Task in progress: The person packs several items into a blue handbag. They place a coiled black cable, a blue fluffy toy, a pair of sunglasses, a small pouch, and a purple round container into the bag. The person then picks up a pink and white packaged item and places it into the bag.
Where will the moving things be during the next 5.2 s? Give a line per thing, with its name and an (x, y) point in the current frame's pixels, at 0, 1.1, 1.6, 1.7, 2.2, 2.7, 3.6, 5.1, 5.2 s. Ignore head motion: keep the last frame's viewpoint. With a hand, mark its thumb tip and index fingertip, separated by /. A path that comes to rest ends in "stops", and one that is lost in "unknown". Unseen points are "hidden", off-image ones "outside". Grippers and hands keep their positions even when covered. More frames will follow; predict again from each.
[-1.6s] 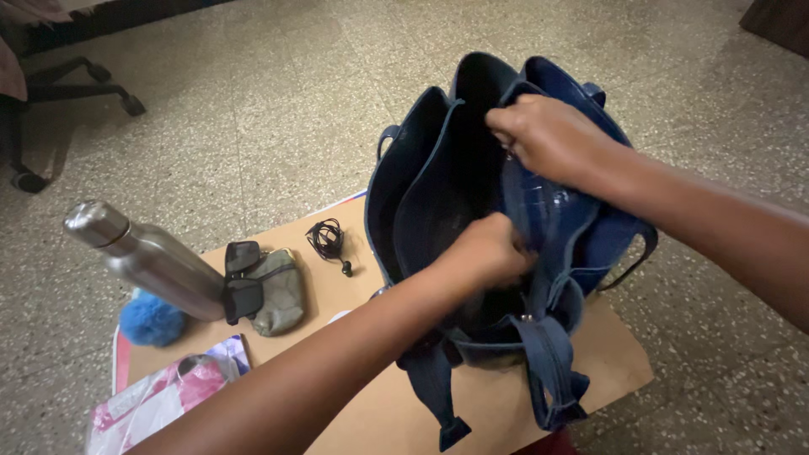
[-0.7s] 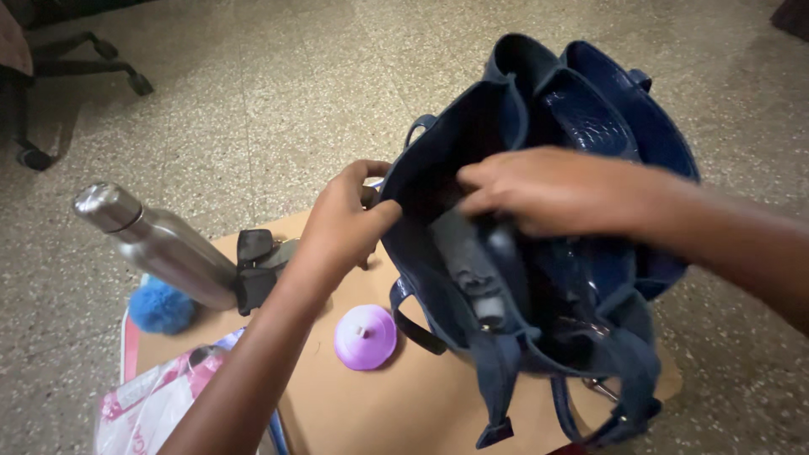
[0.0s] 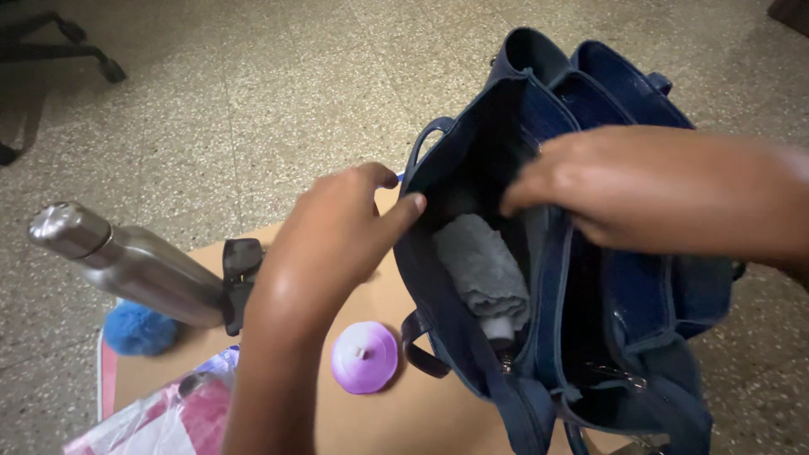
blue handbag: (562, 259) (557, 242) (563, 232) (567, 234) (564, 236) (567, 240) (563, 236) stops
grey folded cloth: (482, 269) (478, 274) (469, 202) (462, 204) (466, 202) (454, 204) (457, 205) (459, 213) (463, 205)
left hand: (418, 199)/(391, 185) (403, 172)/(387, 163) (403, 159)/(402, 143) (406, 170)/(401, 150) (388, 191)/(444, 151) (399, 181)/(422, 132) (395, 177)/(416, 134) (400, 180)/(420, 132) (403, 179)/(420, 132)
right hand: (576, 209)/(503, 205) (478, 270)/(477, 219) (487, 165)/(492, 143) (485, 170)/(485, 155) (485, 170)/(484, 161) (480, 202)/(472, 179) (463, 191)/(436, 161) (509, 231)/(459, 188) (500, 210)/(470, 168)

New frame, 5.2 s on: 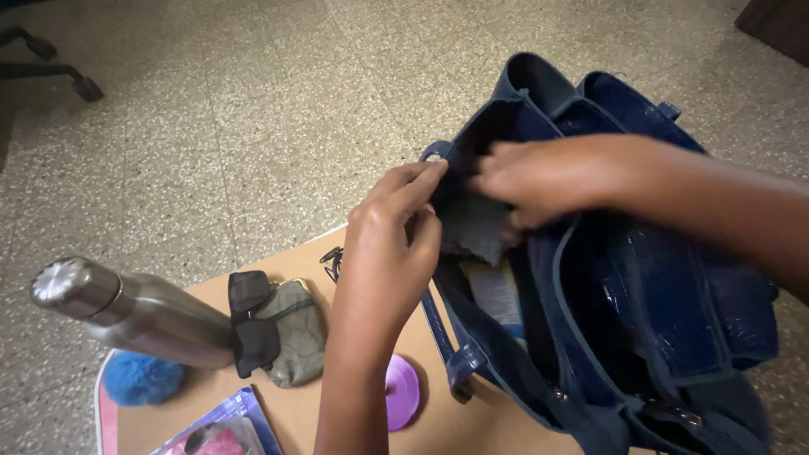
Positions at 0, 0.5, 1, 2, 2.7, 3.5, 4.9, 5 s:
blue handbag: (599, 265) (594, 262) (596, 269) (579, 280) (574, 283) (579, 270) (581, 274) (585, 275)
left hand: (424, 214)/(440, 164) (426, 213)/(436, 165) (449, 203)/(469, 165) (496, 203)/(516, 171) (484, 235)/(564, 191) (514, 242)/(558, 249) (513, 254)/(558, 244) (511, 256)/(558, 239)
right hand: (513, 233)/(480, 190) (553, 146)/(531, 126) (630, 222)/(639, 186) (560, 265)/(553, 257) (593, 251)/(569, 248) (544, 209)/(531, 194) (567, 223)/(554, 213) (607, 218)/(559, 184)

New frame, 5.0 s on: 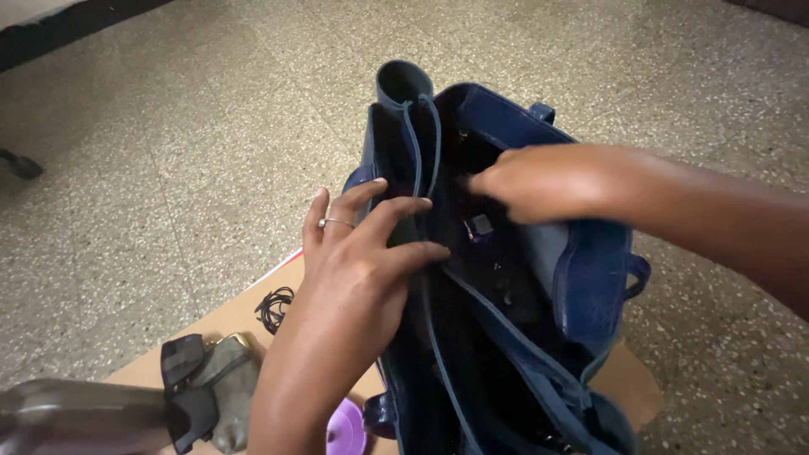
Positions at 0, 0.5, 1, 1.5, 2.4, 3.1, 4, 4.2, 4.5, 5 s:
blue handbag: (493, 276) (478, 264) stops
coiled black earphone cable: (274, 310) (274, 310) (274, 310) (274, 310) (279, 312) (284, 340) (217, 388) (217, 385) (241, 368) (245, 371)
left hand: (401, 280)/(440, 254) (312, 302)/(306, 252) (246, 416)/(189, 364) (261, 407)/(218, 377) (273, 410)/(221, 378) (184, 423)/(207, 369) (184, 432)/(164, 427) (196, 419)/(184, 413) (219, 403)/(221, 386) (217, 405)/(221, 379)
right hand: (519, 208)/(471, 182) (522, 229)/(468, 199) (364, 442)/(277, 378) outside/(199, 432) (292, 354)/(271, 330) (280, 333)/(266, 319) (242, 409)/(226, 369) (256, 374)/(244, 344) (271, 350)/(265, 334) (253, 371)/(238, 362)

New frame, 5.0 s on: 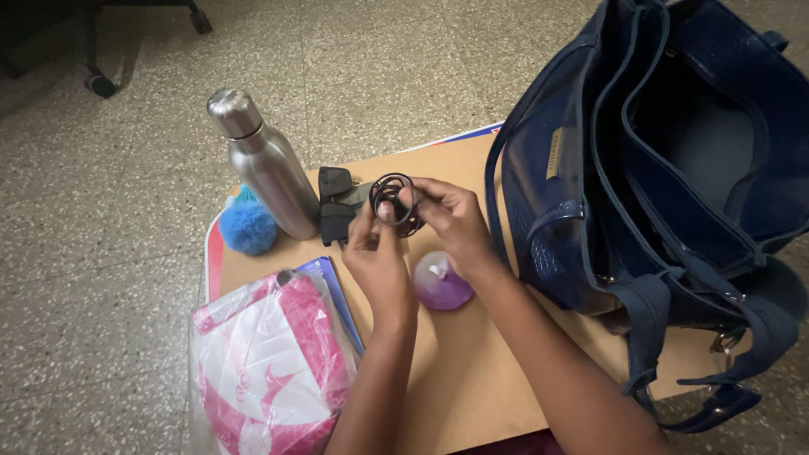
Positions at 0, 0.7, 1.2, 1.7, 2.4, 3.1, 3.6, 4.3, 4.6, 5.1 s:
coiled black earphone cable: (394, 202) (394, 205) (399, 204) (397, 202) (402, 208) (402, 211) (401, 215) (370, 207) (371, 207) (390, 207)
left hand: (385, 206)/(384, 194) (382, 209)/(384, 201) (386, 211)/(390, 203) (387, 208)/(386, 202) (387, 208)/(388, 203) (390, 209)/(389, 204) (389, 208)/(393, 202) (352, 212)/(355, 203) (359, 210)/(355, 201) (401, 210)/(385, 194)
right hand: (415, 194)/(400, 187) (412, 200)/(399, 199) (422, 207)/(432, 183) (420, 196)/(431, 180) (413, 200)/(426, 190) (423, 204)/(433, 186) (423, 213)/(436, 192) (424, 203)/(414, 193) (428, 189)/(412, 172) (410, 198)/(403, 176)

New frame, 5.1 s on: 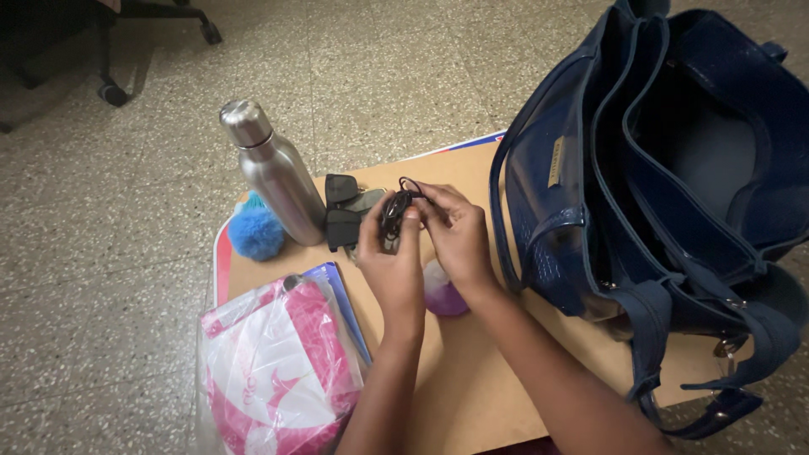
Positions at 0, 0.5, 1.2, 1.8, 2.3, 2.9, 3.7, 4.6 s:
coiled black earphone cable: (397, 211) (399, 212) (405, 224) (388, 220) (409, 212) (396, 214) (395, 210) (483, 135)
left hand: (408, 214)/(392, 198) (393, 214)/(393, 203) (385, 223)/(385, 212) (380, 217)/(385, 207) (390, 212)/(391, 205) (382, 211)/(384, 200) (374, 206)/(387, 194) (462, 115)/(464, 100)
right hand: (416, 202)/(409, 181) (431, 198)/(422, 189) (434, 201)/(429, 189) (406, 208)/(398, 200) (433, 196)/(430, 187) (426, 195)/(413, 196) (417, 205)/(421, 193) (664, 207)/(684, 79)

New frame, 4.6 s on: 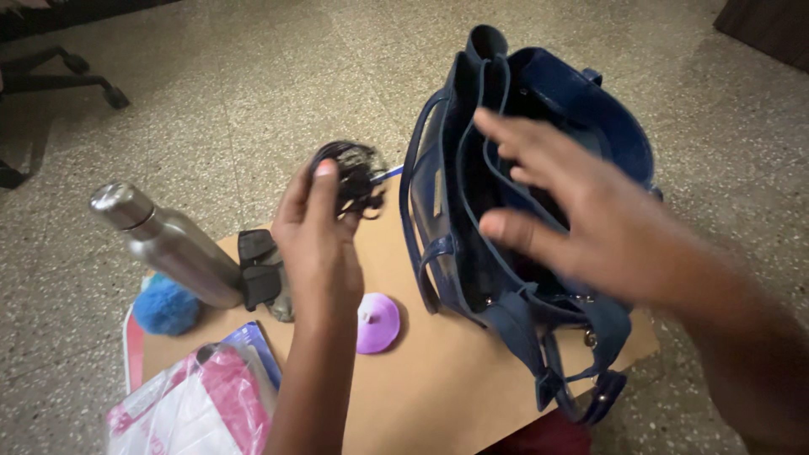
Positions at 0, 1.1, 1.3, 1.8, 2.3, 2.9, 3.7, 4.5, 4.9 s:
blue handbag: (528, 196) (528, 196) (539, 192) (546, 182) (545, 176) (542, 179) (540, 184) (548, 182) (523, 180)
coiled black earphone cable: (350, 178) (612, 83) (604, 69) (584, 155) hidden hidden hidden hidden hidden
left hand: (321, 164)/(327, 148) (522, 131)/(555, 73) (475, 150)/(522, 145) (491, 154)/(501, 154) (491, 154)/(502, 151) (488, 154)/(505, 151) (484, 159)/(507, 148) (481, 156)/(504, 140) (412, 176)/(429, 142)
right hand: (486, 228)/(488, 114) (603, 97)/(582, 65) (587, 76)/(574, 59) (576, 147)/(555, 136) (541, 142)/(523, 130) (556, 125)/(555, 125) (527, 166)/(528, 170) (574, 102)/(540, 95) (521, 132)/(476, 104)

